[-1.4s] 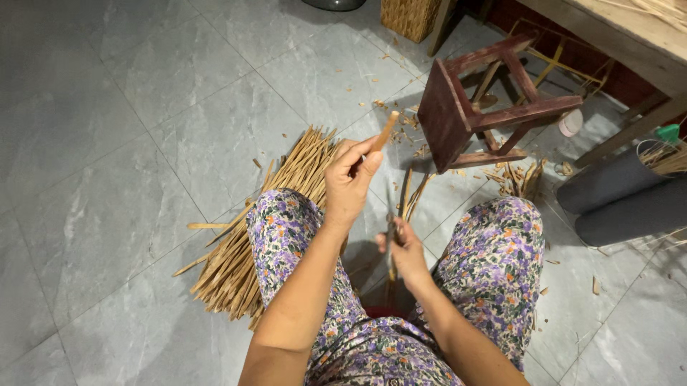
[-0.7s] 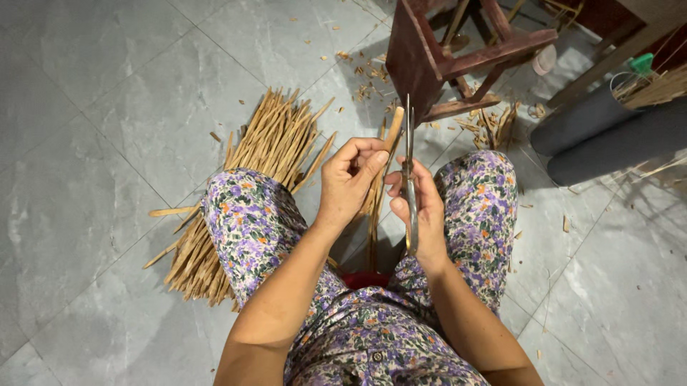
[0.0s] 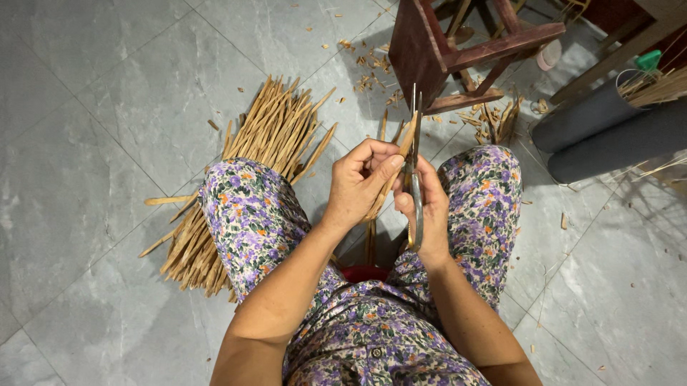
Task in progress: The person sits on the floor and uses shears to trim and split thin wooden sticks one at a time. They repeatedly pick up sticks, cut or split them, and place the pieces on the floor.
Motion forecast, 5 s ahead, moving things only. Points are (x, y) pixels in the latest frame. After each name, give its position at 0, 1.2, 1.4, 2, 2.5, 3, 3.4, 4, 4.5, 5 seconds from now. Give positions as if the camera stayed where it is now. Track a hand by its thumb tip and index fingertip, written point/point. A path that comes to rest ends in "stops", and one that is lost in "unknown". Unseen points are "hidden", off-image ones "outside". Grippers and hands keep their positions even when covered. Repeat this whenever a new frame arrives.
large metal shears: (415, 166) (411, 164) (454, 149) (514, 142) (511, 136) (504, 137) (476, 137) (447, 144) (403, 159) (376, 185)
thin tan stick: (393, 166) (403, 174) (436, 165) (471, 139) (358, 133) (377, 184) (377, 184) hidden hidden hidden
flat tan stick: (316, 152) (316, 152) (316, 152) (316, 152) (316, 152) (316, 152) (312, 153) (358, 117) (405, 103) (364, 127)
left hand: (399, 161)/(398, 157) (396, 153)/(396, 135) (397, 174)/(403, 155) (389, 192)/(389, 192) (360, 142)/(354, 143) (372, 190)/(365, 188) (315, 174)/(302, 164) (359, 127)/(358, 125) (397, 132)/(400, 129) (368, 118)/(372, 107)
right hand: (400, 198)/(408, 153) (384, 186)/(394, 169) (416, 172)/(434, 145) (492, 135)/(518, 116) (485, 146)/(505, 128) (480, 149)/(496, 134) (455, 154)/(465, 136) (427, 162)/(437, 142) (382, 179)/(396, 156) (359, 194)/(368, 169)

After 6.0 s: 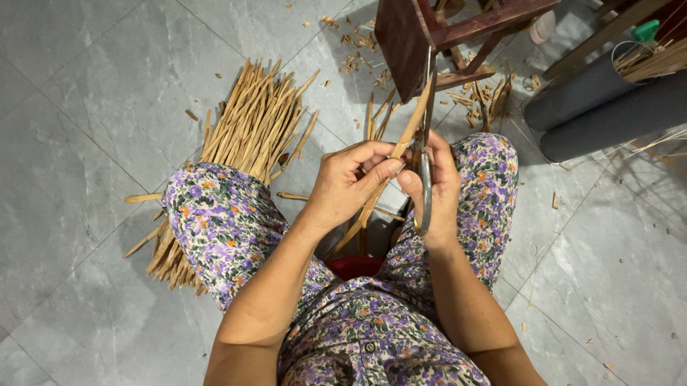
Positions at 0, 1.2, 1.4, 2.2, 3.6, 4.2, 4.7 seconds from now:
large metal shears: (423, 145) (393, 166) (411, 142) (463, 138) (449, 136) (447, 134) (408, 148)
flat tan stick: (393, 161) (370, 148) (385, 140) (387, 106) hidden hidden hidden
curved tan stick: hidden hidden hidden hidden (281, 151) (382, 130) (388, 163)
left hand: (397, 166)/(401, 152) (382, 141)/(382, 132) (379, 139)/(376, 114) (382, 130)/(381, 149) (292, 155)/(283, 144) (351, 172)/(355, 172) (361, 146)/(366, 130)
right hand: (403, 174)/(417, 130) (368, 190)/(383, 155) (381, 173)/(404, 142) (439, 151)/(460, 128) (427, 153)/(438, 133) (418, 146)/(438, 127) (378, 166)/(394, 139)

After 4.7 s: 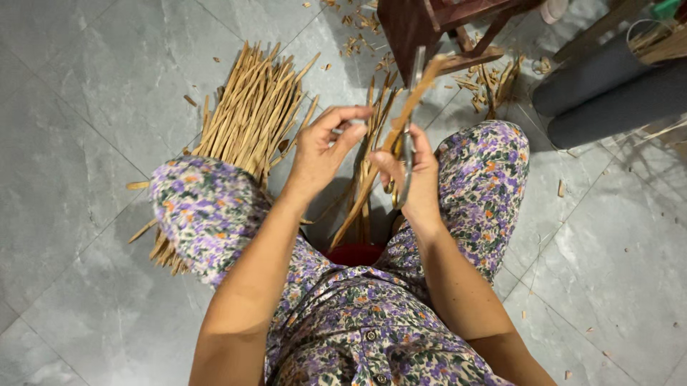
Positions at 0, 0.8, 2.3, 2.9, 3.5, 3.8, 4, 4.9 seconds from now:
large metal shears: (408, 134) (392, 141) (399, 138) (457, 135) (469, 126) (447, 123) (444, 122) (439, 131)
curved tan stick: (386, 150) (360, 163) (369, 161) (382, 151) (374, 161) (370, 165) stops
left hand: (359, 132)/(364, 115) (372, 135)/(368, 119) (378, 133)/(375, 118) (387, 168)/(388, 166) (399, 116)/(400, 104) outside outside (290, 33)/(307, 38)
right hand: (376, 153)/(393, 125) (366, 176)/(393, 130) (370, 168)/(391, 132) (430, 136)/(455, 115) (441, 139)/(460, 120) (422, 141)/(438, 120) (420, 138)/(434, 117) (420, 146)/(431, 126)

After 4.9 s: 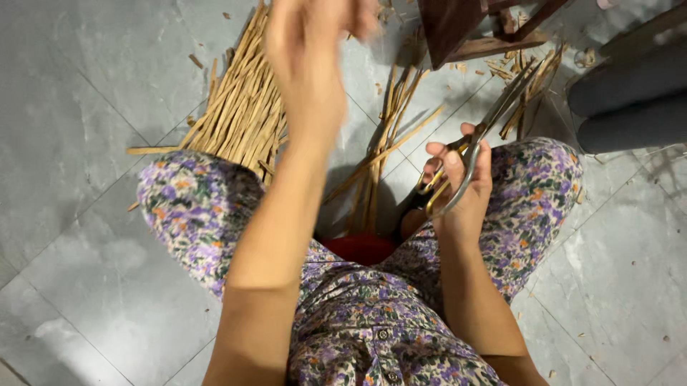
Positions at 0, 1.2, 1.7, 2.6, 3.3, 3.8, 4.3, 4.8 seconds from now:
large metal shears: (476, 137) (457, 136) (462, 137) (435, 152) (422, 161) (423, 157) (425, 152) (468, 148)
bent tan stick: hidden (327, 133) (403, 65) (425, 168) (411, 171) (404, 174) (400, 176) (449, 158)
left hand: (325, 12)/(345, 19) (318, 135)/(314, 131) (394, 80)/(399, 79) (409, 148)/(410, 141) (407, 158)/(401, 152) (404, 159)/(396, 155) (401, 156)/(394, 153) (399, 113)/(402, 107)
right hand: (452, 152)/(466, 128) (437, 149)/(449, 128) (436, 149)/(454, 122) (404, 172)/(436, 133) (396, 184)/(426, 141) (394, 187)/(422, 143) (398, 180)/(421, 142) (432, 154)/(466, 120)

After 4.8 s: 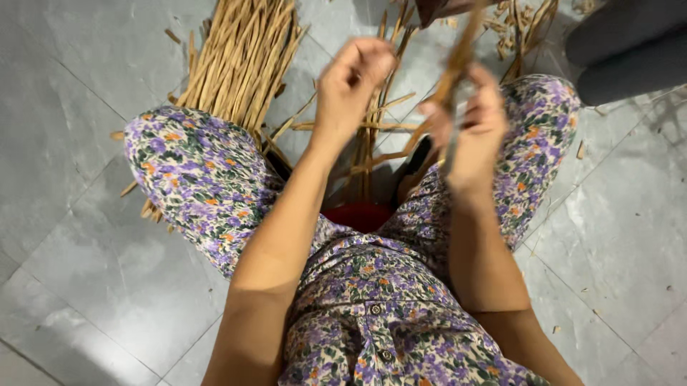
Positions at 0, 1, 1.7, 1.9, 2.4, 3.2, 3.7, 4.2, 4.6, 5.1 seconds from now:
large metal shears: (459, 96) (427, 53) (431, 23) (430, 18) (423, 22) (402, 8) (406, 17) (398, 21) (437, 13) (410, 24)
curved tan stick: hidden (345, 130) (345, 31) (359, 28) (380, 45) (367, 79) (370, 89) hidden hidden hidden
bent tan stick: (438, 102) (417, 70) (415, 61) (409, 63) (399, 68) (386, 57) (386, 56) (378, 80) (373, 92) hidden
slender pointed tan stick: hidden (324, 131) (336, 16) (346, 30) (371, 85) (331, 76) (343, 80) (337, 101) stops
left hand: (385, 65)/(388, 58) (343, 122)/(341, 119) (353, 59)/(348, 61) (359, 83)/(354, 87) (360, 117)/(362, 119) (359, 90)/(361, 95) (361, 76)/(358, 85) (388, 103)/(381, 93) (381, 100)/(364, 90) (309, 105)/(290, 86)
right hand: (422, 106)/(457, 66) (410, 59)/(430, 35) (410, 35)/(438, 1) (406, 32)/outside (397, 33)/(422, 3) (386, 13)/outside (378, 16)/outside (379, 26)/outside (412, 13)/outside (388, 37)/(407, 18)

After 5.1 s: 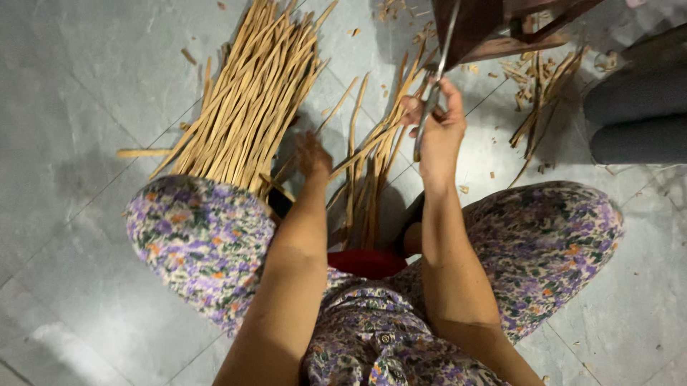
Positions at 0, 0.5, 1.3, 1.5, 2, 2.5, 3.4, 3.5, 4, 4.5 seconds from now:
large metal shears: (435, 88) (424, 89) (372, 145) (369, 165) (397, 158) (395, 161) (442, 154) (452, 157) (462, 144) (429, 142)
very thin tan stick: (319, 129) (338, 111) (363, 133) (356, 165) (346, 183) (363, 196) (374, 155) (390, 136) hidden hidden
left hand: (321, 137)/(303, 117) (338, 111)/(334, 112) (343, 115)/(340, 92) (353, 123)/(346, 109) (355, 137)/(349, 132) (374, 154)/(370, 148) (387, 121)/(385, 114) (406, 112)/(400, 111) (364, 98)/(357, 89) (299, 105)/(295, 103)
right hand: (411, 99)/(432, 80) (402, 98)/(425, 76) (354, 161)/(370, 123) (347, 181)/(362, 143) (374, 191)/(394, 143) (372, 198)/(393, 147) (409, 184)/(435, 140) (416, 188)/(444, 142) (432, 172)/(450, 137) (403, 167)/(419, 135)

